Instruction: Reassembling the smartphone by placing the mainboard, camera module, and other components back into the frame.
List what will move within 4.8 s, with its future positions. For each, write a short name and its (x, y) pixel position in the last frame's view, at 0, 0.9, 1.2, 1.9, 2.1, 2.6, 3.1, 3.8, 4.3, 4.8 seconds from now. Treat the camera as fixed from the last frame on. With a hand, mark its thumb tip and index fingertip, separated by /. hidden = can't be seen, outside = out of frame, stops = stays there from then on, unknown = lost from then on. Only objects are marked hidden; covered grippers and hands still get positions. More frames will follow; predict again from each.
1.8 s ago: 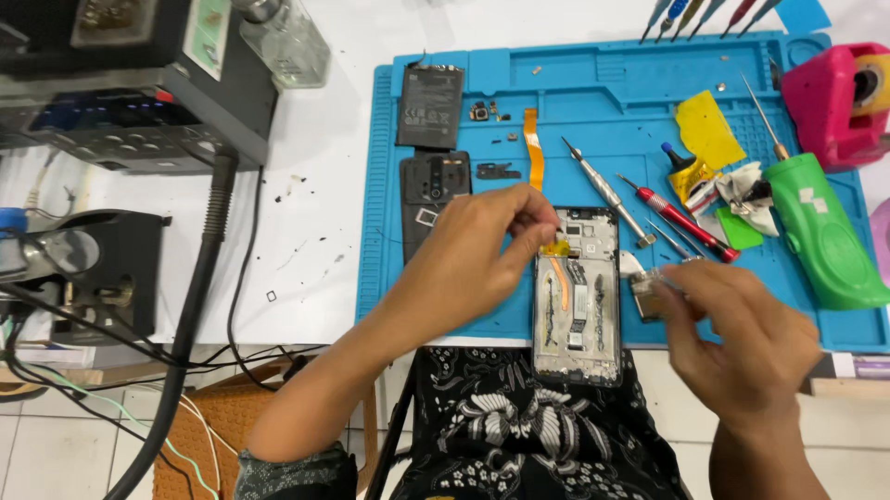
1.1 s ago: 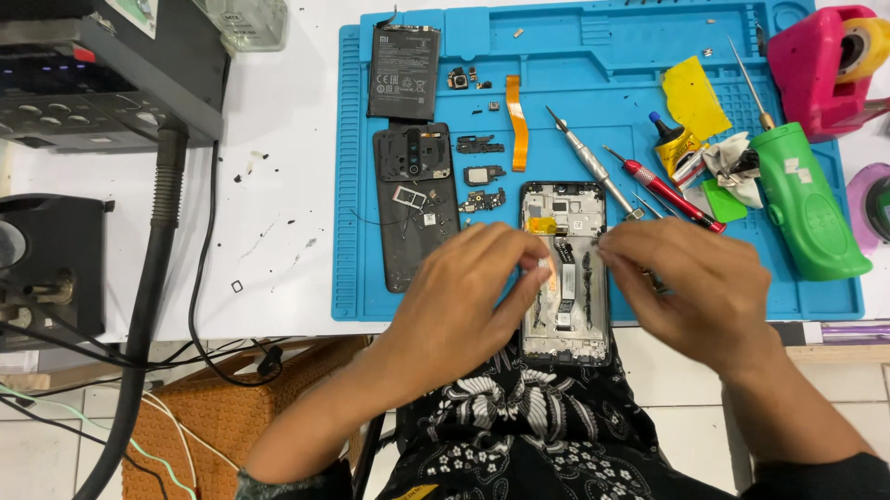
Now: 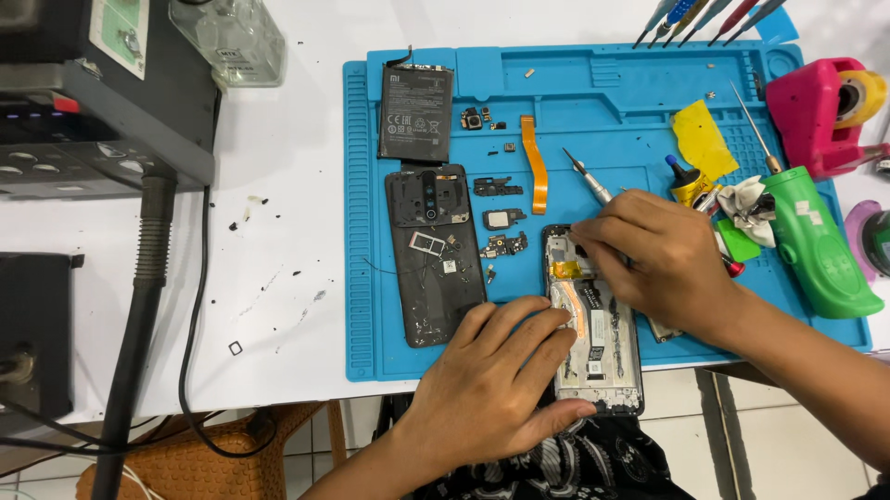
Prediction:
dark metal tweezers: hidden hidden hidden hidden hidden (690, 258) (780, 264) (712, 282) (683, 275) (679, 274)
left hand: (597, 408)/(571, 331) (543, 227)/(561, 241) (563, 220)/(566, 243) (570, 237)/(573, 225) (578, 231)/(578, 223) (570, 314)/(572, 308) (554, 327)/(553, 321) (583, 292)/(582, 248) (582, 290)/(575, 241) (579, 290)/(577, 241)
right hand: (579, 230)/(577, 234) (644, 254)/(619, 244) (639, 257)/(622, 245) (627, 263)/(603, 237) (655, 251)/(635, 225) (739, 286)/(753, 294) (797, 280)/(804, 256) (645, 280)/(653, 258) (623, 273)/(631, 253) (622, 276)/(627, 249)

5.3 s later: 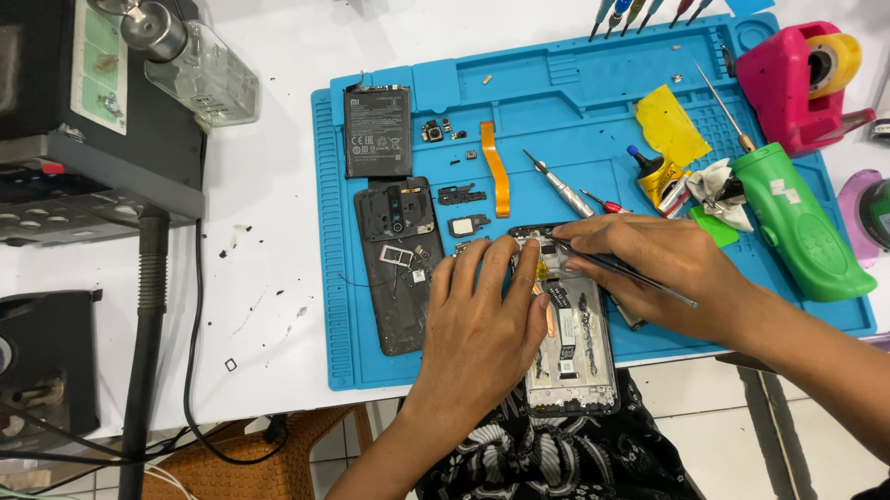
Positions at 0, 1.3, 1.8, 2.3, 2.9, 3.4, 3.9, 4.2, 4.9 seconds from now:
dark metal tweezers: (620, 271) (615, 265) (611, 272) (614, 272) (615, 271) (615, 271) (618, 269) (614, 265) (551, 157)
left hand: (542, 292)/(534, 245) (540, 292)/(532, 243) (539, 291)/(531, 243) (539, 291)/(534, 243) (538, 287)/(532, 238) (538, 288)/(528, 243) (537, 288)/(529, 243) (537, 291)/(529, 245) (531, 300)/(521, 260)
right hand: (574, 274)/(576, 252) (566, 265)/(567, 245) (565, 266)/(566, 251) (569, 269)/(570, 255) (569, 268)/(570, 254) (569, 267)/(570, 252) (571, 267)/(572, 249) (569, 267)/(568, 247) (500, 185)/(496, 164)

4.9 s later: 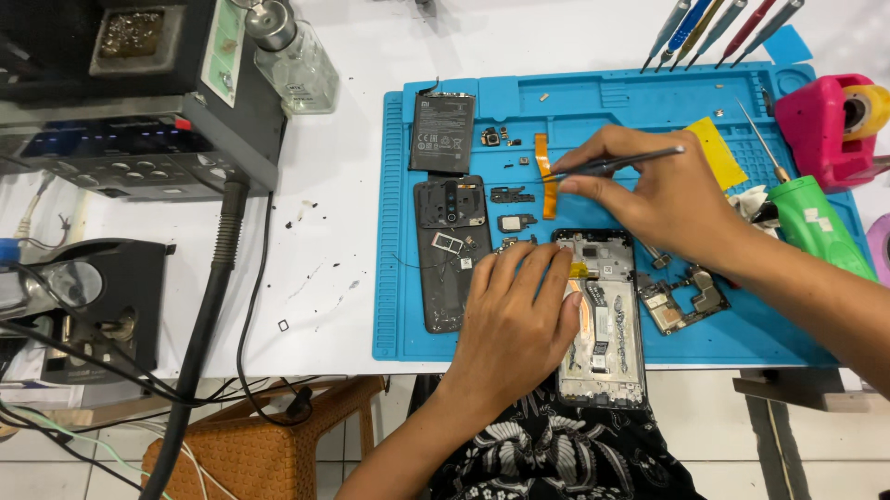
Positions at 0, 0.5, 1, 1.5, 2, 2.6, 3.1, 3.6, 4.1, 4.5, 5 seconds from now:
dark metal tweezers: (609, 164) (561, 140) (619, 140) (662, 195) (658, 204) (657, 212) (666, 206) (686, 200) (676, 209) (668, 217) (668, 215)
tiny black component: (508, 165) (505, 165) (544, 174) (577, 228) (578, 233) (575, 234) (581, 232) hidden hidden hidden hidden
left hand: (578, 290)/(571, 254) (576, 294)/(566, 260) (565, 289)/(562, 260) (560, 235)/(565, 225) (568, 231)/(567, 235) (564, 232)/(566, 234) (575, 231)/(566, 237) (570, 232)/(563, 239) (568, 232)/(563, 239) (562, 232)/(556, 248) (556, 235)/(554, 248)
right hand: (560, 185)/(557, 167) (523, 162)/(528, 150) (561, 166)/(565, 160) (613, 218)/(611, 211) (609, 224)/(605, 215) (612, 226)/(607, 217) (613, 226)/(611, 217) (623, 217)/(625, 203) (620, 222)/(620, 214) (616, 232)/(614, 222) (617, 228)/(616, 224)

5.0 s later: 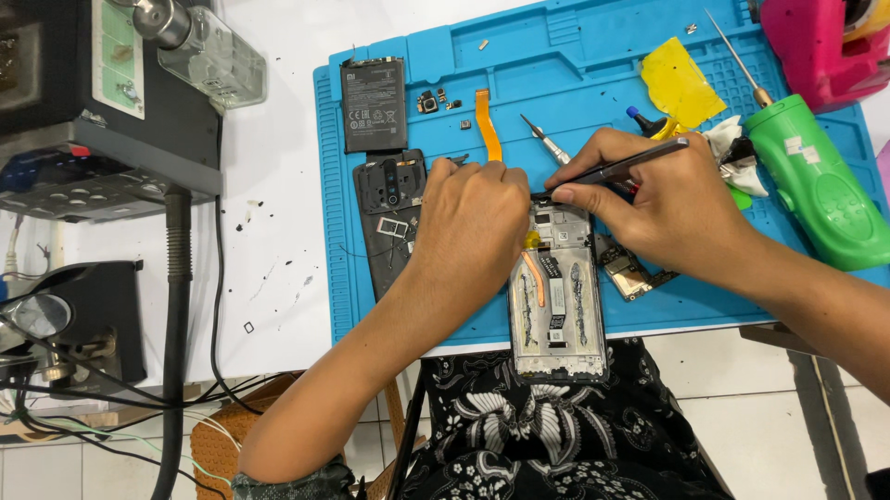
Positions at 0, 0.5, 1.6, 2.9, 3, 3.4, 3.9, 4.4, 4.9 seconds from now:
dark metal tweezers: (612, 168) (608, 170) (615, 163) (615, 158) (616, 158) (614, 159) (606, 172) (606, 171) (667, 127)
left hand: (506, 201)/(505, 216) (511, 201)/(499, 197) (519, 200)/(508, 196) (519, 188)/(496, 204) (521, 188)/(493, 205) (512, 173)/(498, 206) (505, 199)/(506, 199) (505, 195)/(501, 205) (531, 205)/(502, 197)
right hand: (557, 190)/(557, 185) (554, 191)/(554, 182) (557, 184)/(559, 182) (558, 186)/(560, 181) (558, 186)/(560, 181) (556, 184)/(558, 180) (553, 192)/(548, 182) (553, 191)/(546, 180) (588, 146)/(600, 136)

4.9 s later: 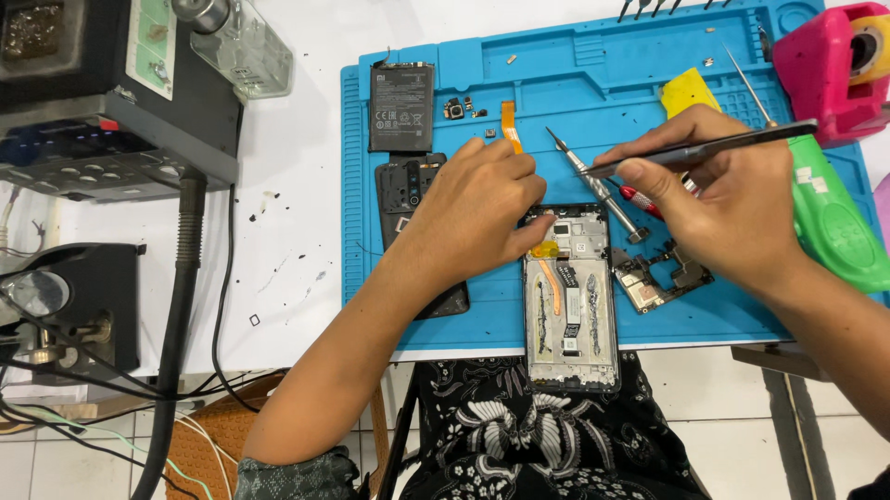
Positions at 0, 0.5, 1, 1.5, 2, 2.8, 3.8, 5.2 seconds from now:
dark metal tweezers: (695, 150) (711, 142) (607, 123) (541, 92) (625, 108) (670, 187) (678, 184) (671, 194)
small square metallic component: (489, 132) (489, 132) (489, 132) (490, 138) (536, 163) (586, 211) stops
left hand: (552, 216)/(524, 207) (468, 145)/(482, 103) (514, 319)/(513, 305) (505, 333)/(503, 329) (508, 333)/(507, 325) (591, 277)/(568, 224) (578, 255)/(573, 212) (542, 292)/(533, 260)
right hand: (618, 162)/(629, 153) (636, 150)/(640, 128) (555, 153)/(560, 132) (502, 129)/(508, 107) (561, 147)/(568, 131) (611, 210)/(609, 196) (617, 205)/(613, 196) (612, 213)/(609, 202)

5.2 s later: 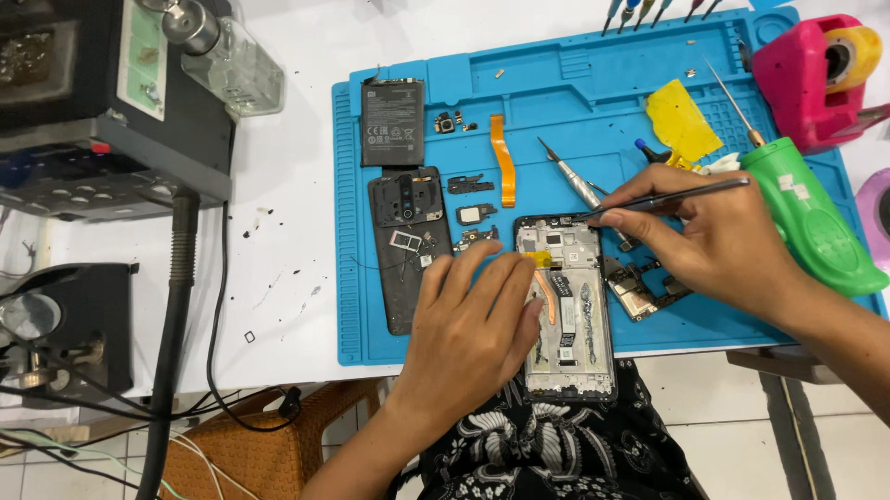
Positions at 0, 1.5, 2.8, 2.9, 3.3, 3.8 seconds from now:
dark metal tweezers: (663, 199) (591, 257) (687, 224) (697, 221) (553, 144) (679, 279)
left hand: (540, 299)/(530, 267) (478, 387)/(490, 336) (363, 360)/(361, 395) (392, 352)/(412, 362) (480, 316)/(475, 325) (500, 313)/(493, 322)
right hand: (606, 219)/(603, 208) (617, 242)/(570, 217) unknown

